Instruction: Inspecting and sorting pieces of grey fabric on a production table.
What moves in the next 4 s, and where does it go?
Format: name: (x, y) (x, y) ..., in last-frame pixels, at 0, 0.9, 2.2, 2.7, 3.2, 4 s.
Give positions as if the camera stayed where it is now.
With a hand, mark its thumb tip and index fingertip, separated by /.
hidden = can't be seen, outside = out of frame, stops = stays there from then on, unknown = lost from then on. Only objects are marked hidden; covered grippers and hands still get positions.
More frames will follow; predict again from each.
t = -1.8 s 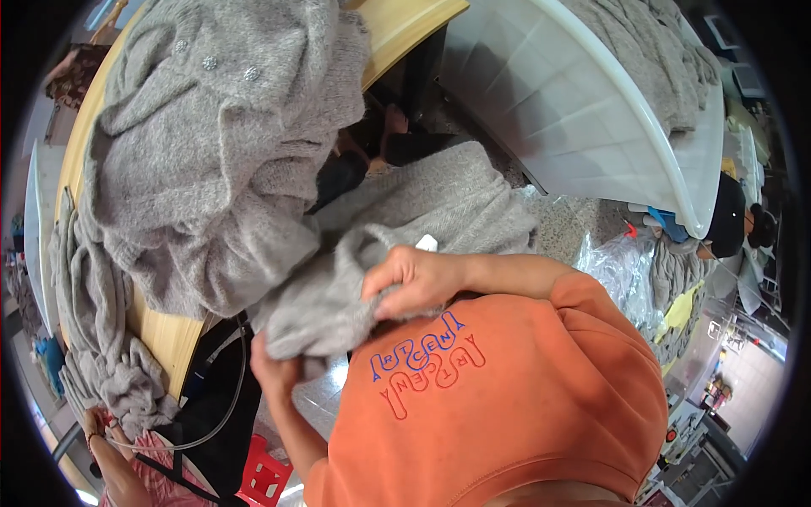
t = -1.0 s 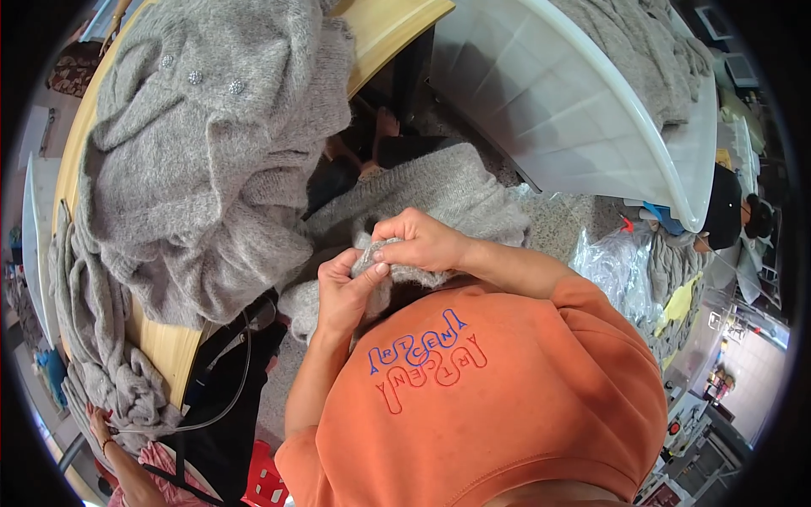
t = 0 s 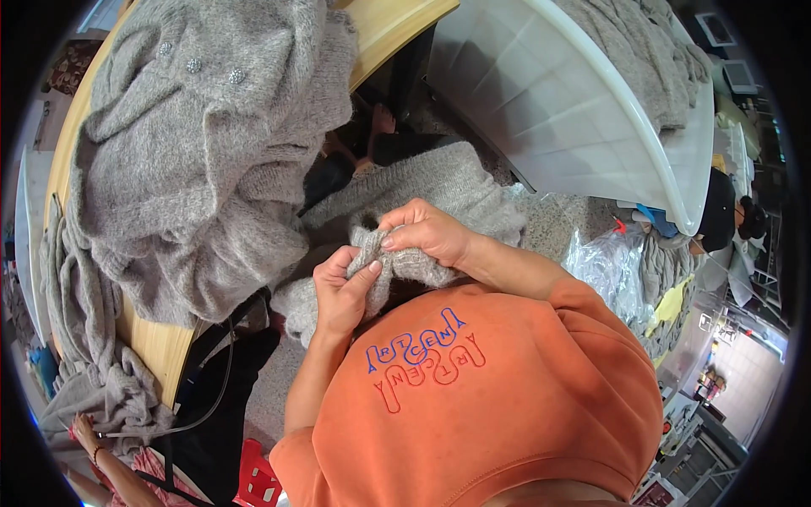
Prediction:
left hand: (377, 263)/(377, 264) (359, 288)/(369, 268) (360, 248)/(366, 250) (361, 262)/(359, 254) (351, 264)/(357, 249) (364, 252)/(362, 252)
right hand: (386, 245)/(378, 250) (378, 268)/(372, 267) (387, 263)/(379, 254) (382, 258)/(371, 253) (381, 247)/(374, 243) (392, 239)/(380, 229)

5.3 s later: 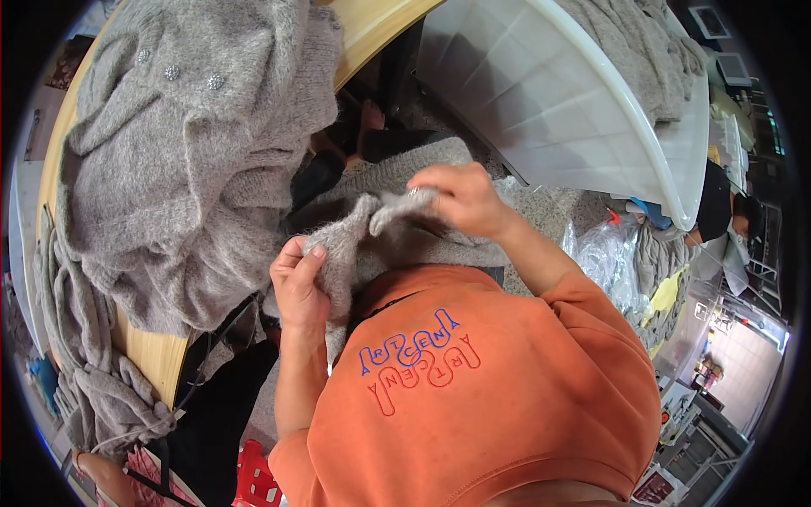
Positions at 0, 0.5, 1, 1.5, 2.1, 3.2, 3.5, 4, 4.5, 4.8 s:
left hand: (320, 247)/(321, 243) (352, 254)/(357, 258) (357, 261)/(356, 250) (354, 263)/(352, 254) (347, 270)/(351, 266) (357, 267)/(357, 268) (324, 269)/(327, 275) (300, 261)/(303, 259) (346, 259)/(349, 262) (356, 259)/(361, 273)
right hand: (419, 206)/(409, 195) (382, 272)/(371, 268) (377, 255)/(366, 254) (377, 254)/(365, 247) (379, 254)/(370, 251) (361, 267)/(360, 261) (393, 221)/(381, 206) (459, 190)/(436, 177) (401, 282)/(386, 282) (383, 275)/(376, 269)

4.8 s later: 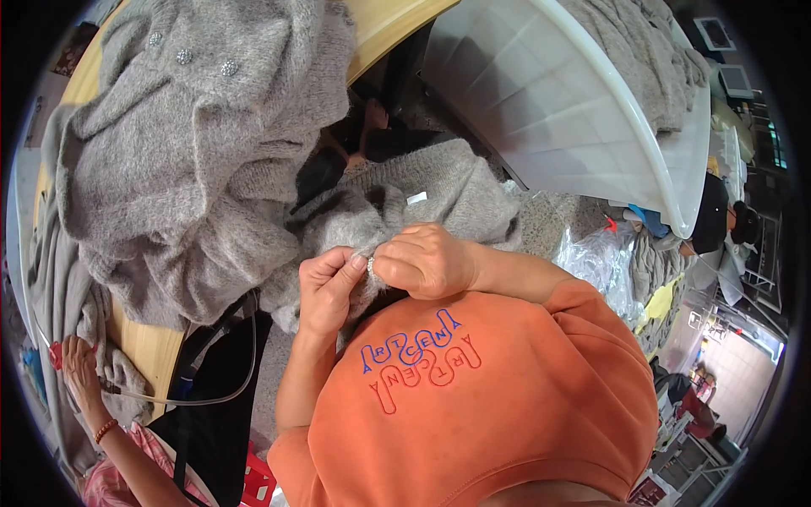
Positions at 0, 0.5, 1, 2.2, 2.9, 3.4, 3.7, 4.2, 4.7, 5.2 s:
grey knit cardigan: (395, 213) (396, 209) (397, 208) (399, 208) (400, 207) (400, 204) (397, 215) (391, 207) (400, 202) (400, 197)
left hand: (362, 255)/(366, 270) (359, 264)/(357, 253) (352, 255)/(352, 250) (364, 264)/(367, 261) (374, 266)/(373, 268) (364, 266)/(367, 267) (336, 256)/(339, 259) (342, 247)/(345, 245) (359, 252)/(362, 249) (365, 263)/(363, 259)
right hand: (389, 272)/(383, 266) (376, 256)/(373, 253) (381, 251)/(370, 244) (368, 270)/(373, 263) (372, 266)/(373, 259) (366, 267)/(371, 250) (436, 211)/(424, 198) (425, 246)/(413, 242) (381, 256)/(377, 251) (390, 253)/(375, 251)

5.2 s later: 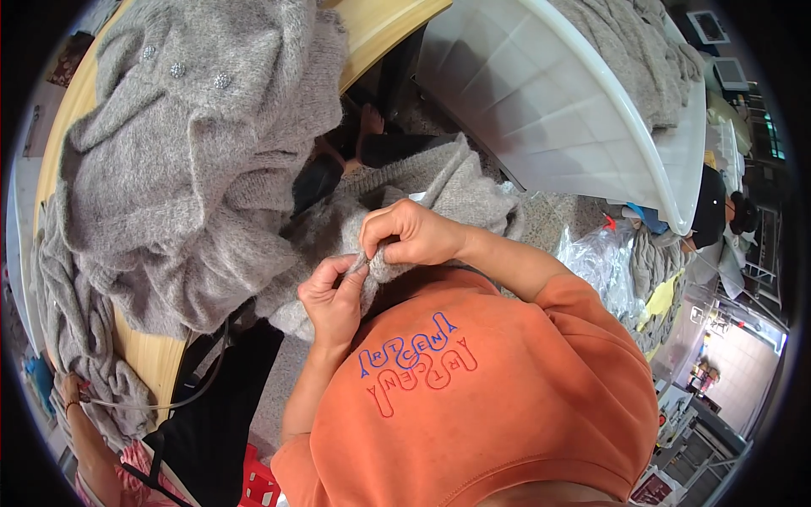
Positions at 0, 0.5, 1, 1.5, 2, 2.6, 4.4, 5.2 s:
grey knit cardigan: (395, 203) (396, 206) (393, 207) (401, 214) (681, 68) (606, 104) stops
grey knit cardigan: (191, 139) (191, 139) (191, 139) (191, 139) (191, 139) (196, 82) hidden (418, 255)
left hand: (362, 269)/(360, 265) (355, 264)/(354, 262) (355, 265)/(359, 263) (317, 297)/(293, 275) (636, 122)/(679, 26) (86, 120)/(67, 147) unknown
right hand: (386, 259)/(372, 258) (383, 258)/(374, 256) (374, 255)/(368, 251) (457, 224)/(451, 198) (689, 206)/(707, 183) (432, 202)/(427, 174) unknown

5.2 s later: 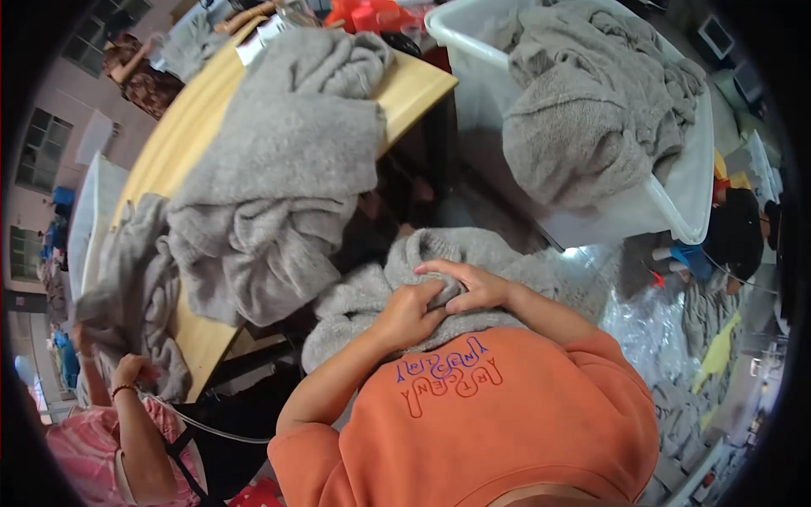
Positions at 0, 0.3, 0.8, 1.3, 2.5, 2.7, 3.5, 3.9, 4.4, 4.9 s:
grey knit cardigan: (437, 285) (431, 291) (431, 285) (431, 282) (424, 273) (436, 272) (433, 277) (431, 272) (425, 269) (423, 271)
left hand: (443, 313)/(435, 299) (375, 313)/(375, 297) (333, 295)/(330, 293) (385, 304)/(375, 299) (391, 294)/(373, 269) (410, 270)/(400, 262) (400, 295)/(402, 293) (398, 294)/(407, 290) (411, 294)/(409, 292) (393, 275)/(395, 270)
right hand: (451, 300)/(428, 276) (448, 307)/(443, 298) (486, 243)/(489, 228) (465, 271)/(467, 264) (487, 249)/(483, 244) (491, 260)/(486, 256) (433, 295)/(422, 282) (414, 287)/(408, 279) (413, 284)/(412, 283) (418, 272)/(414, 259)

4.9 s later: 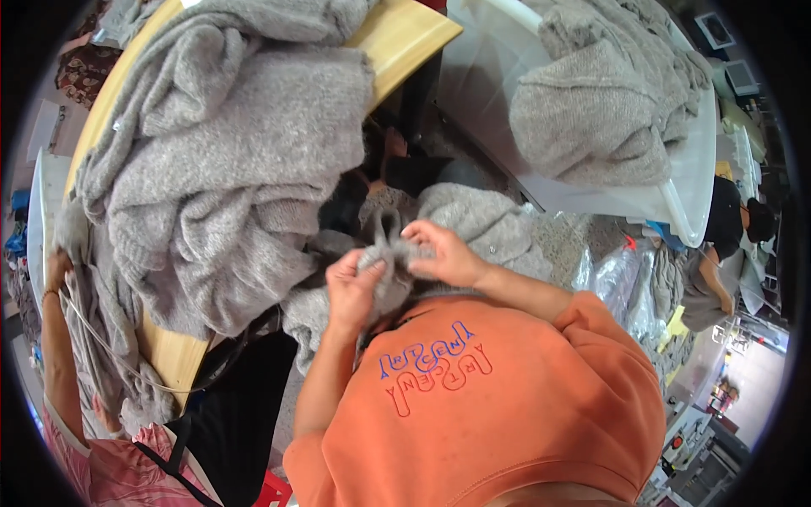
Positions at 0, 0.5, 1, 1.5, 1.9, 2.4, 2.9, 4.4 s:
left hand: (384, 267)/(387, 261) (373, 266)/(375, 260) (386, 269)/(391, 269) (378, 280)/(378, 269) (371, 278)/(373, 268) (369, 275)/(374, 264) (371, 277)/(378, 262) (387, 283)/(388, 280)
right hand: (412, 261)/(407, 245) (418, 281)/(404, 270) (413, 281)/(404, 273) (402, 278)/(393, 273) (397, 272)/(389, 262) (398, 268)/(391, 263) (403, 268)/(391, 261) (393, 275)/(393, 268)

